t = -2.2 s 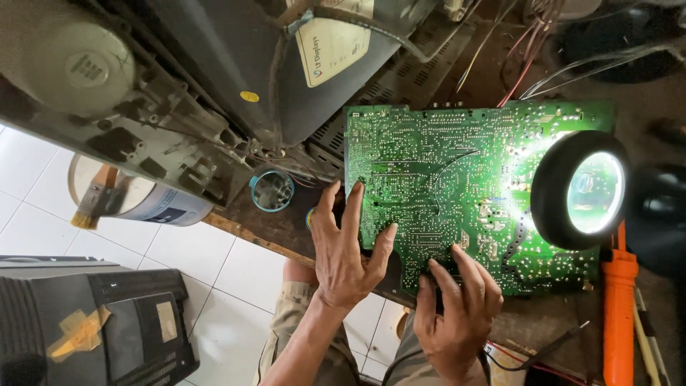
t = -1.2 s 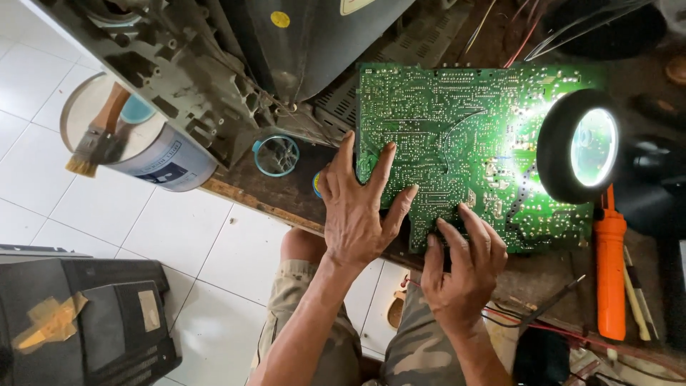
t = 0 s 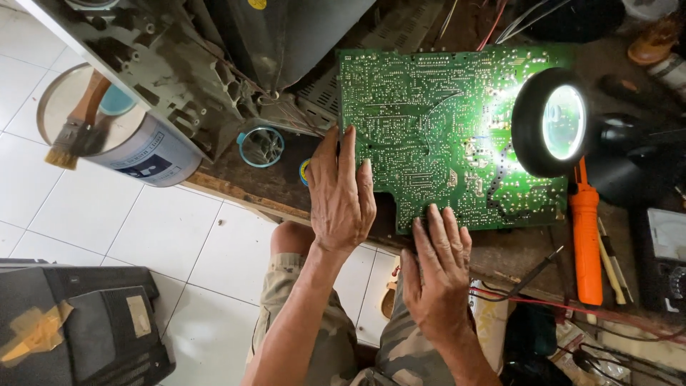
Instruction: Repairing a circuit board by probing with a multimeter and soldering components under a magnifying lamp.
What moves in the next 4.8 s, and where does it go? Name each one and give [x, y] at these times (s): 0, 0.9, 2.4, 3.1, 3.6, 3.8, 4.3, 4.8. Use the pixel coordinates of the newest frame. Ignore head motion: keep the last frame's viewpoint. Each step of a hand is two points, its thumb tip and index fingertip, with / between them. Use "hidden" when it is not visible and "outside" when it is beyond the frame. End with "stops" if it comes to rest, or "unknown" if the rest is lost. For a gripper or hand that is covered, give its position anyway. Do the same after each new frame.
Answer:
wooden-handled paintbrush: [80, 118] [80, 118] [451, 146] [396, 119] [383, 99] [369, 135] [431, 138] [458, 232]
left hand: [367, 163]/[352, 130] [370, 182]/[344, 146] [390, 213]/[339, 155] [390, 195]/[339, 130] stops
right hand: [404, 250]/[416, 221] [631, 266]/[634, 256] [424, 163]/[413, 159] [383, 136]/[384, 130] [358, 130]/[358, 127] [363, 158]/[360, 157] [414, 162]/[411, 160] [435, 253]/[433, 247]

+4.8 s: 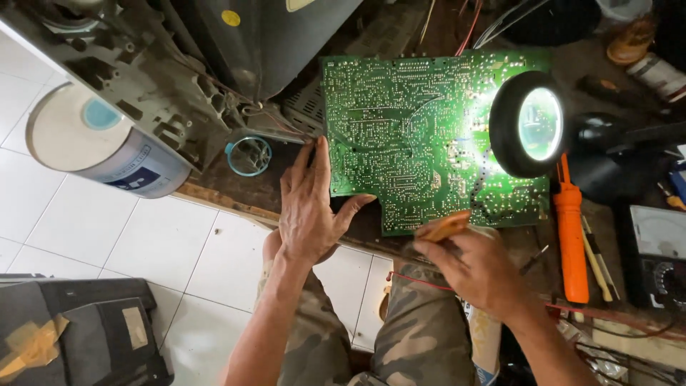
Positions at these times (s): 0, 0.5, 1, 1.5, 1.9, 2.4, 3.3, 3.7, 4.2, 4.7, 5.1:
wooden-handled paintbrush: [439, 231] [419, 253] [482, 155] [471, 97] [440, 67] [400, 88] [457, 82] [454, 78] [426, 79] [382, 42] [380, 70]
right hand: [418, 252]/[416, 246] [399, 265]/[392, 254] [449, 160]/[448, 158] [449, 106]/[450, 99] [409, 81]/[409, 83] [381, 111]/[387, 117] [427, 93]/[424, 97] [423, 88]/[420, 90] [399, 99]/[399, 97] [355, 65]/[358, 67] [355, 83]/[362, 86]

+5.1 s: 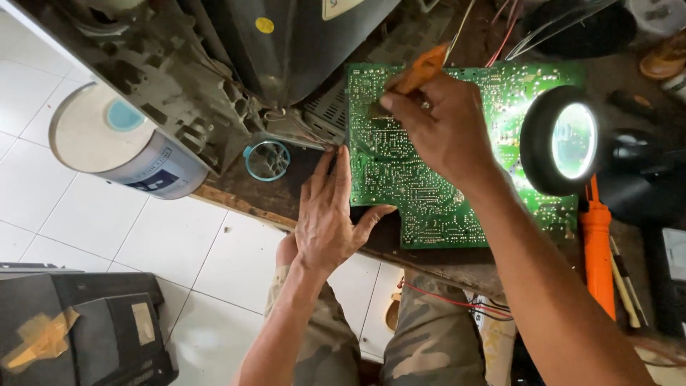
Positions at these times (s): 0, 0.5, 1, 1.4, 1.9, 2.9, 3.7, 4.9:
wooden-handled paintbrush: [409, 81] [380, 101] [410, 157] [446, 151] [467, 114] [397, 36] [441, 92] [461, 73]
left hand: [393, 209]/[342, 147] [394, 212]/[341, 147] [393, 211]/[340, 145] [385, 205]/[344, 147] stops
right hand: [384, 95]/[390, 98] [362, 129]/[362, 130] [400, 180]/[396, 177] [421, 170]/[413, 162] [440, 136]/[433, 129] [372, 58]/[374, 60] [424, 114]/[423, 113] [433, 83]/[439, 75]

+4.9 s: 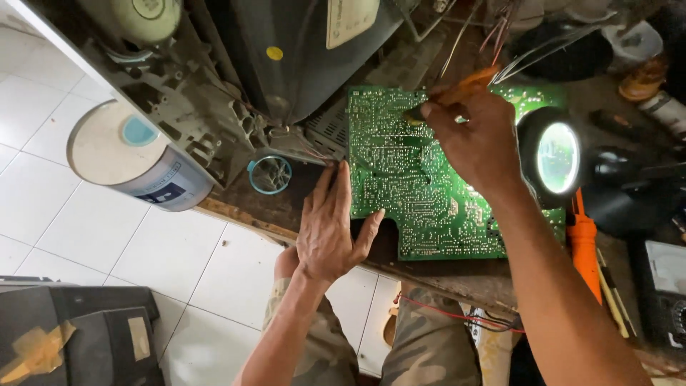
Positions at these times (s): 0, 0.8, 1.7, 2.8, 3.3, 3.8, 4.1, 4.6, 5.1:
wooden-handled paintbrush: [452, 95] [433, 116] [396, 108] [445, 146] [469, 198] [462, 234] [445, 107] [453, 285] [444, 301]
left hand: [381, 215]/[344, 163] [381, 214]/[344, 162] [380, 214]/[344, 163] [378, 213]/[342, 161] [380, 212]/[343, 161] [385, 217]/[344, 163] [388, 217]/[344, 161] [385, 217]/[343, 161] [382, 255]/[356, 211]
right hand: [426, 105]/[432, 97] [406, 139]/[399, 144] [377, 130]/[375, 128] [418, 165]/[416, 159] [437, 215]/[429, 207] [432, 249]/[427, 244] [413, 118]/[417, 113] [432, 297]/[426, 298] [444, 314]/[429, 304]

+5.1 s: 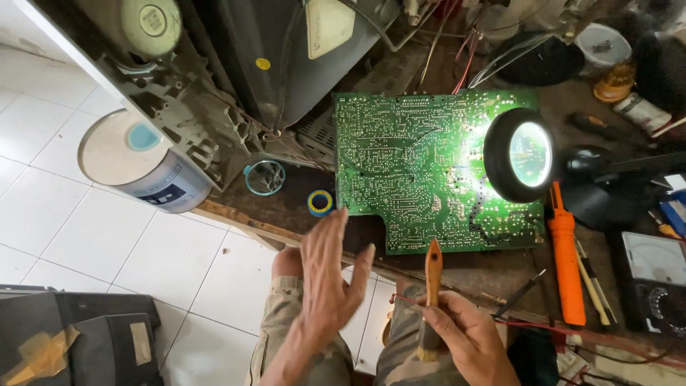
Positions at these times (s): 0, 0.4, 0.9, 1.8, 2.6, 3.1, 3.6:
wooden-handled paintbrush: [432, 298] [356, 310] [97, 114] [123, 162] stops
blue and yellow solder spool: [319, 203] [319, 203] [319, 203] [323, 203] [284, 208] stops
black multimeter probe: [520, 294] [520, 294] [520, 294] hidden hidden hidden [353, 346]
left hand: [368, 251]/[342, 210] [357, 307]/[375, 291] [103, 130]/[102, 123] [322, 223]/[311, 190] [341, 262]/[328, 237] [436, 368]/[431, 311] [370, 318]/[374, 302]
right hand: [431, 310]/[417, 301] [358, 324]/[346, 323] [468, 283]/[463, 270] [480, 271]/[480, 261] [504, 323]/[509, 297] outside/[414, 344] [555, 373]/[549, 370]

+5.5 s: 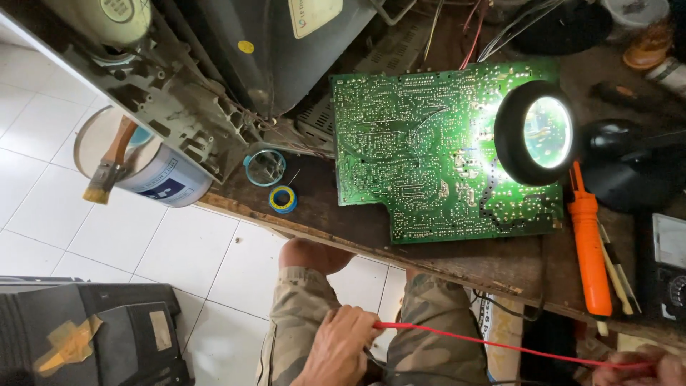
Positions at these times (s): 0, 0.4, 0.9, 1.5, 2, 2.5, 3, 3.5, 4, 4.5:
black multimeter probe: hidden [343, 338] [374, 327] [334, 168] stops
red multimeter probe: [379, 325] [369, 306] [440, 289] [413, 156] [390, 152] stops
left hand: [368, 335]/[373, 336] [361, 305]/[367, 296] [395, 308]/[395, 268] [344, 163]/[339, 138] [344, 158]/[336, 138] [340, 155]/[335, 135] stops
right hand: [656, 353]/[603, 356] [585, 349]/[560, 336] [447, 302]/[427, 277] [411, 163]/[412, 147] [383, 150]/[381, 143] [382, 154]/[379, 150] [383, 152]/[379, 149] stops

